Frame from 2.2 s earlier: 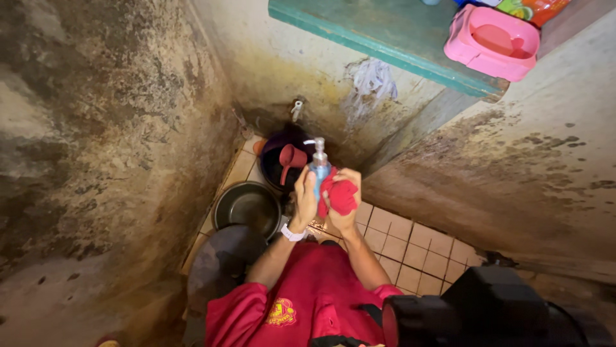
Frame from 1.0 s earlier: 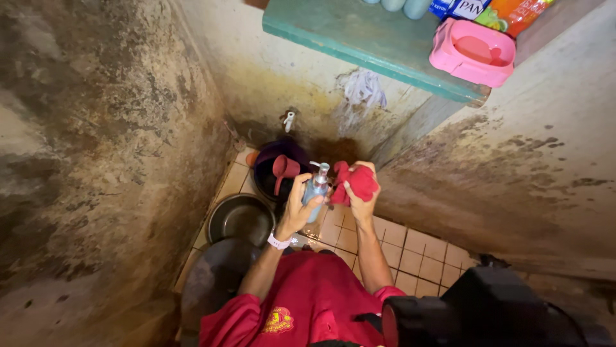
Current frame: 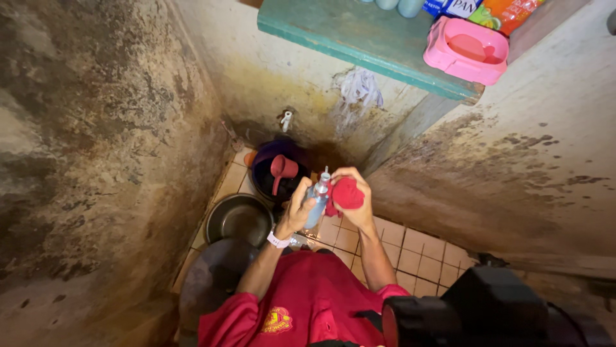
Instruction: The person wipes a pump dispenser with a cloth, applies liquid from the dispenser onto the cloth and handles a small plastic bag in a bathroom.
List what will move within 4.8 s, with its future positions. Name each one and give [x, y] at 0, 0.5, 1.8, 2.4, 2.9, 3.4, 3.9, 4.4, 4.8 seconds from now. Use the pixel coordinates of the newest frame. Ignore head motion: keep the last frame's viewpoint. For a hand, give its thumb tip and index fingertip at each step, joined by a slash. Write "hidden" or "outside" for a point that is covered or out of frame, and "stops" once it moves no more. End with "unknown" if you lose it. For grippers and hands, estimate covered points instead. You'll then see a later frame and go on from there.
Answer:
blue pump dispenser bottle: [317, 201] [318, 200] [318, 198] [295, 193] [311, 204] [304, 196] [312, 181] [325, 204] [321, 183]
red cloth: [346, 195] [341, 203] [334, 209] [325, 219] [334, 196] [331, 213] [343, 210] [347, 186] [347, 202]
left hand: [315, 199]/[314, 190] [314, 193]/[312, 182] [308, 188]/[311, 181] [286, 182]/[295, 176] [317, 201]/[316, 173] [309, 192]/[311, 178] [311, 182]/[303, 162] [322, 200]/[325, 182] [321, 191]/[316, 167]
right hand: [332, 202]/[334, 187] [324, 202]/[332, 190] [324, 205]/[331, 193] [308, 216]/[319, 205] [318, 197]/[327, 180] [316, 219]/[323, 202] [328, 209]/[336, 194] [331, 188]/[348, 169] [332, 204]/[340, 189]

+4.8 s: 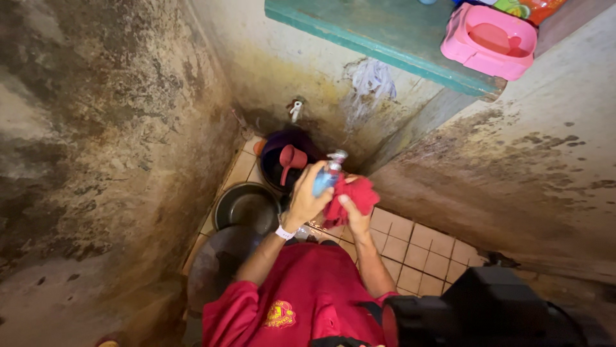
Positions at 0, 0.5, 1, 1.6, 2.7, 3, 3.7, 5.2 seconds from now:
blue pump dispenser bottle: [326, 177] [356, 175] [358, 175] [337, 184] [323, 197] [326, 198] [321, 202] [297, 170]
red cloth: [353, 198] [370, 191] [371, 191] [351, 199] [348, 206] [354, 206] [351, 199] [386, 174]
left hand: [326, 186]/[322, 160] [351, 180]/[357, 166] [352, 187]/[359, 167] [335, 195]/[336, 170] [332, 211]/[324, 184] [335, 209]/[329, 187] [327, 204]/[326, 194] [292, 161]/[288, 141]
right hand: [337, 198]/[346, 184] [365, 183]/[362, 167] [365, 187]/[368, 171] [338, 197]/[346, 186] [333, 207]/[339, 193] [340, 207]/[347, 192] [339, 204]/[343, 193] [375, 166]/[391, 154]

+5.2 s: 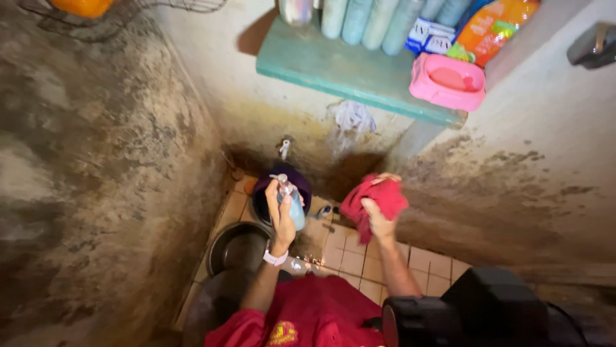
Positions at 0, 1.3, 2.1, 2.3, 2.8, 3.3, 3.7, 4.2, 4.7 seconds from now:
blue pump dispenser bottle: [293, 204] [254, 124] [303, 146] [295, 140] [254, 144] [264, 156] [272, 156] [293, 150] [324, 154]
red cloth: [375, 200] [260, 27] [340, 125] [292, 140] [266, 160] [280, 157] [287, 150] [279, 199] [294, 141]
left hand: [287, 197]/[281, 178] [254, 123]/[255, 106] [301, 135]/[305, 118] [293, 147]/[294, 129] [252, 140]/[257, 133] [267, 153]/[276, 144] [275, 147]/[280, 136] [302, 157]/[294, 145] [324, 163]/[324, 152]
right hand: [365, 194]/[378, 182] [279, 84]/[282, 49] [330, 146]/[349, 133] [296, 157]/[307, 142] [263, 180]/[275, 160] [281, 171]/[285, 151] [285, 164]/[287, 151] [307, 165]/[292, 161] [321, 157]/[301, 157]

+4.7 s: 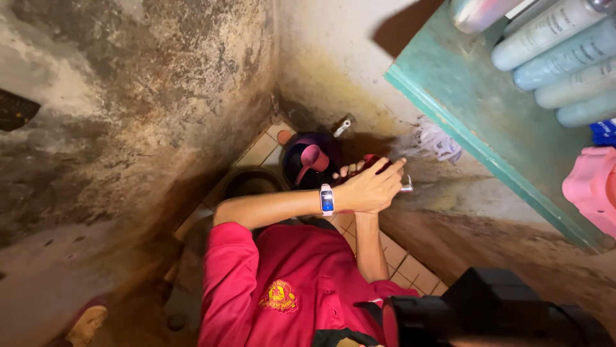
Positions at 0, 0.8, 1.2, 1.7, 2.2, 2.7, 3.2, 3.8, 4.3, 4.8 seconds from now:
blue pump dispenser bottle: [395, 182] [360, 193] [257, 230] [195, 346] [254, 246] [500, 180] [613, 120] [543, 48] [556, 36] [560, 39]
red cloth: [372, 161] [389, 201] [296, 223] [189, 281] [184, 284] hidden hidden hidden hidden hidden
left hand: [391, 193]/[395, 181] [356, 186]/[347, 180] [260, 222]/[253, 225] [193, 339]/[189, 342] [255, 251]/[250, 242] [500, 213]/[517, 161] outside [519, 79]/[546, 28] [528, 68]/[552, 4] [531, 70]/[555, 17]
right hand: [385, 175]/[363, 166] [394, 201]/[379, 184] [303, 213]/[298, 209] [190, 275]/[198, 255] [264, 258]/[257, 234] [459, 193]/[505, 175] outside outside outside outside

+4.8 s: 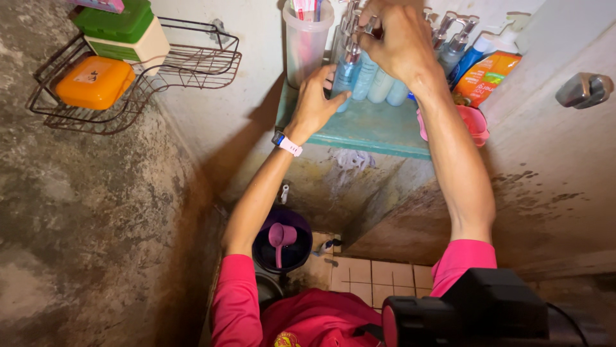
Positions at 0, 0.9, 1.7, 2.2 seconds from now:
small pink plastic packet: [99, 4] [99, 4] outside [185, 32]
left hand: [349, 94]/[338, 66] [245, 86]/[227, 65] [141, 98]/[122, 84] [206, 129]/[198, 117]
right hand: [362, 37]/[367, 23] outside outside [202, 27]/[207, 18]

